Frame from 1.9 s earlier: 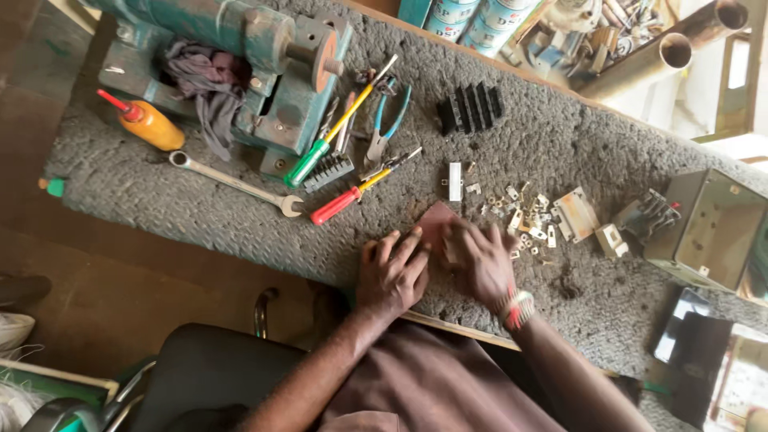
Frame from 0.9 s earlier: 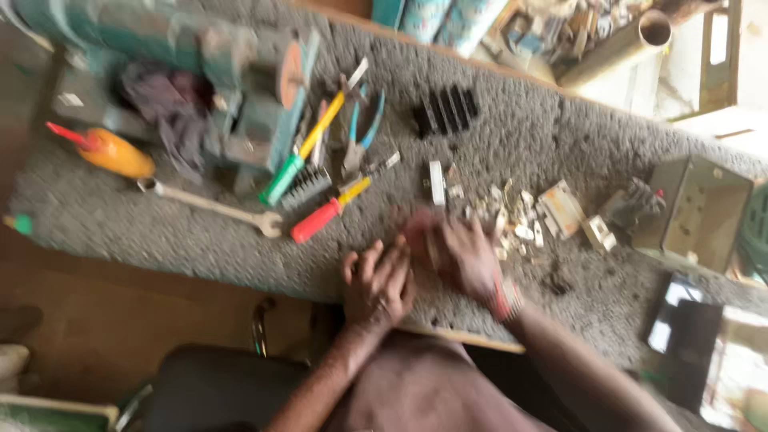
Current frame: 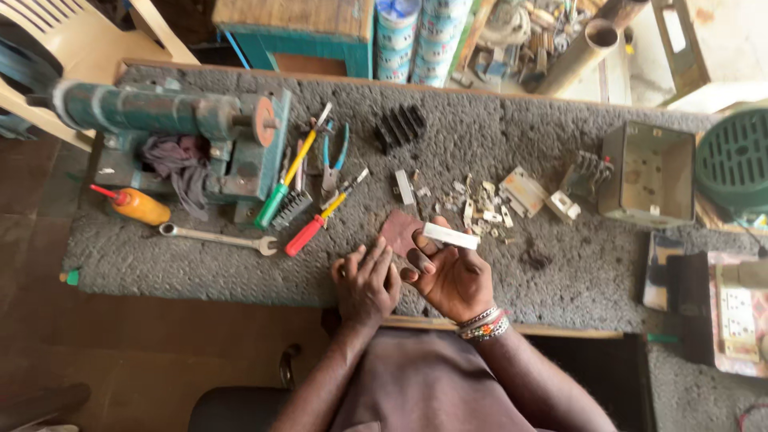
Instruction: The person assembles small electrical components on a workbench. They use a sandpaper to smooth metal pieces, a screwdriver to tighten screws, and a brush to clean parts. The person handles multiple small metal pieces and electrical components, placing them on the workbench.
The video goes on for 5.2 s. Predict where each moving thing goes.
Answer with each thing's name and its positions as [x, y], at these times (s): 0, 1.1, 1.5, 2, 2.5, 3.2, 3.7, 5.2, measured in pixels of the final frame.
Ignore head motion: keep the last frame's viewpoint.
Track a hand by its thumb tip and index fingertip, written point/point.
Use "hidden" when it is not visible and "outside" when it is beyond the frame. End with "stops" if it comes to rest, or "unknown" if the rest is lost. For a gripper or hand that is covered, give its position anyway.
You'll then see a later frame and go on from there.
white contact bar with metal contacts: [450, 236] [441, 144] stops
plain white-grey rectangular bar: [404, 187] [409, 177] [456, 144] stops
small metal contact piece: hidden hidden hidden hidden hidden hidden [413, 216] [418, 247]
left hand: [393, 267]/[387, 248] [389, 263]/[384, 245] [388, 262]/[384, 244] [384, 263]/[380, 246] [386, 264]/[381, 247] [389, 262]/[385, 244] [395, 258]/[390, 240] [401, 271]/[400, 256]
right hand: [472, 233]/[439, 216] [403, 175]/[406, 160] [478, 128]/[485, 119] [494, 213]/[493, 206] [490, 227]/[489, 222] [448, 207]/[447, 201] [417, 220]/[422, 215] [415, 242]/[413, 234]

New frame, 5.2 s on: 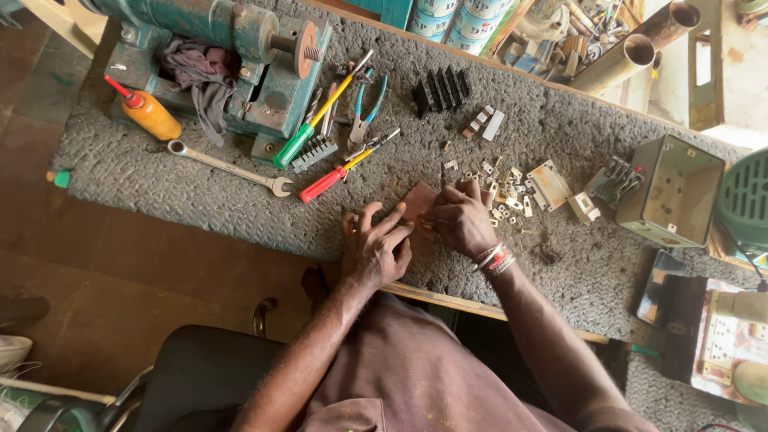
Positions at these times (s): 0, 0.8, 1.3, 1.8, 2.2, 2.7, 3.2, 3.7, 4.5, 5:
small metal contact piece: [425, 222] hidden hidden hidden hidden hidden [535, 287] [526, 289] [442, 173] [417, 139]
right hand: [423, 217]/[423, 209] [427, 208]/[427, 207] [438, 217]/[431, 218] [430, 215]/[431, 219] [425, 223]/[424, 212] [472, 218]/[462, 199] [540, 301]/[521, 273] [522, 306]/[505, 284] [458, 135]/[461, 121] [504, 174]/[506, 170]

